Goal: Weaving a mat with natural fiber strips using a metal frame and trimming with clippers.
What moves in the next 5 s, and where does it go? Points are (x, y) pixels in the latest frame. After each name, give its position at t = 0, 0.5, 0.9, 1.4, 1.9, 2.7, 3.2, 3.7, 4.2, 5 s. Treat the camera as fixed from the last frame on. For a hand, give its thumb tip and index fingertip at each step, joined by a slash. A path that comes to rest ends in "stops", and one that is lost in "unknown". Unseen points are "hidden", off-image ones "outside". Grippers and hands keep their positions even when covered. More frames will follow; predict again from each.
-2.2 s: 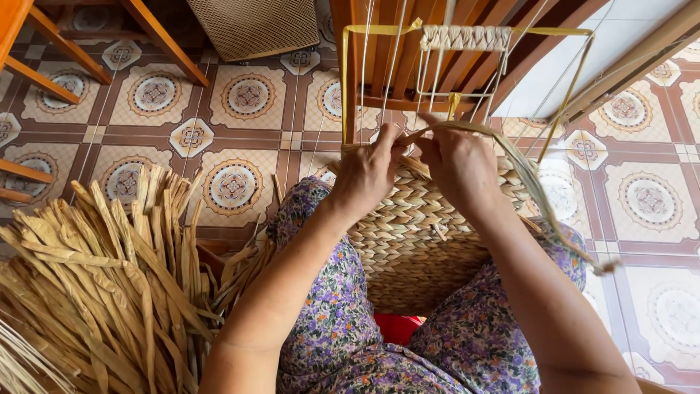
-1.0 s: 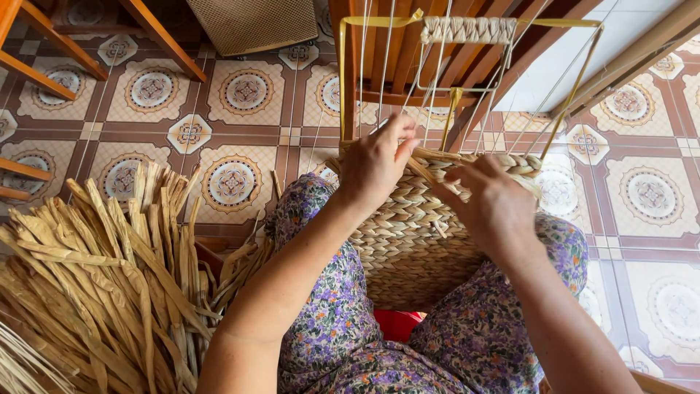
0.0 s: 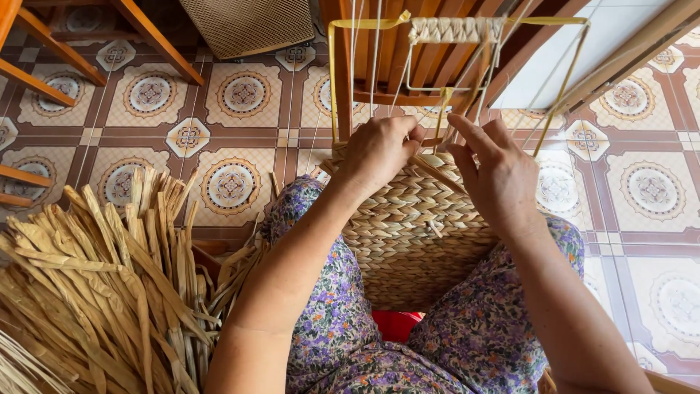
long tan fiber strip: (440, 176) (441, 173) (449, 180) (484, 168) (503, 162) (503, 166) hidden hidden hidden hidden
brown fiber strip: (480, 82) (478, 148) (454, 161) hidden hidden hidden hidden hidden hidden hidden
dried tan fiber strip: hidden hidden hidden hidden (168, 207) (226, 197) (432, 167) (472, 176) (458, 153) (452, 166)
left hand: (418, 141)/(415, 141) (416, 134)/(417, 132) (421, 147)/(417, 129) (414, 139)/(412, 129) (191, 224)/(167, 215) (231, 160)/(236, 154) (428, 154)/(420, 149) (419, 143)/(413, 133) (410, 158)/(407, 154) (422, 140)/(420, 132)
right hand: (449, 143)/(454, 120) (462, 158)/(483, 157) (477, 164)/(490, 164) (436, 166)/(435, 143) (437, 162)/(431, 140) (437, 164)/(432, 141) (481, 161)/(474, 152) (665, 205)/(678, 163) (443, 152)/(443, 146) (462, 181)/(468, 174)

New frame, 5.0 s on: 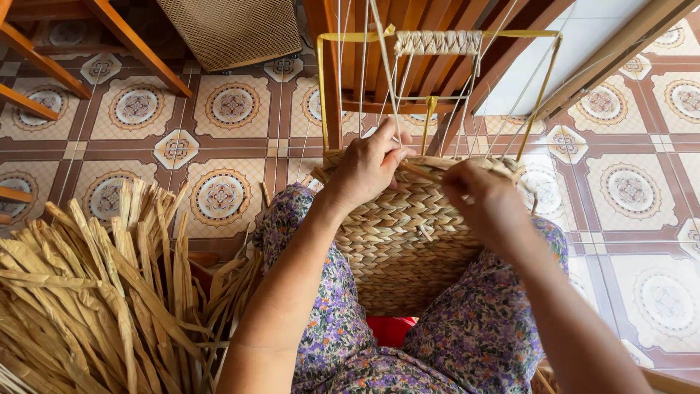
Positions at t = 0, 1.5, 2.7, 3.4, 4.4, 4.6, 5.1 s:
dried tan fiber strip: (437, 170) (479, 121) (470, 159) (483, 117) (478, 161) (473, 161) (471, 165)
left hand: (407, 145)/(405, 136) (420, 148)/(414, 149) (405, 156)/(440, 144) (421, 152)/(430, 142) (444, 146)/(446, 143) (444, 145)/(442, 144) (445, 144)/(442, 148)
right hand: (448, 184)/(454, 177) (461, 133)/(453, 134) (484, 163)/(491, 157) (446, 127)/(441, 126) (493, 168)/(505, 167) (467, 185)/(482, 172) (471, 159)/(469, 150)

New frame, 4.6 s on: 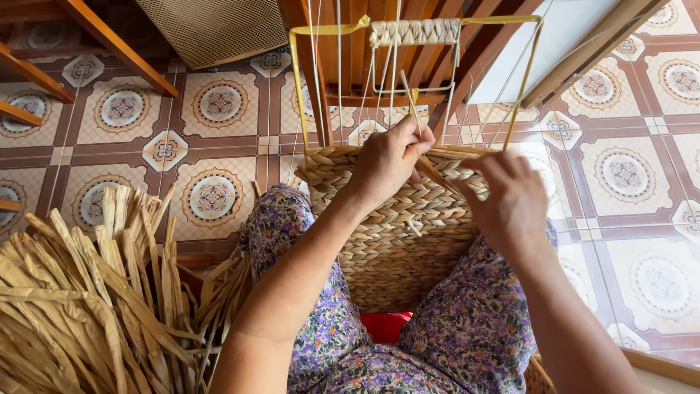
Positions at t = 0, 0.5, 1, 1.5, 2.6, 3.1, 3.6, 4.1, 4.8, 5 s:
dried tan fiber strip: (459, 156) (458, 160) (516, 110) (472, 158) (498, 138) (480, 150) (480, 159) (476, 158) stops
long dried fiber strip: hidden hidden hidden hidden hidden hidden hidden hidden (164, 246) (215, 229)
left hand: (430, 142)/(428, 141) (431, 140)/(428, 145) (430, 138)/(430, 134) (448, 143)/(447, 141) (442, 145)/(439, 139) (457, 137)/(460, 143) (448, 138)/(448, 117) (435, 142)/(437, 128) (166, 235)/(167, 240) (227, 180)/(233, 169)
right hand: (455, 181)/(469, 167) (457, 155)/(455, 146) (497, 132)/(483, 133) (481, 169)/(483, 154) (467, 137)/(464, 128) (483, 157)/(496, 137) (483, 149)/(503, 156) (493, 150)/(504, 152) stops

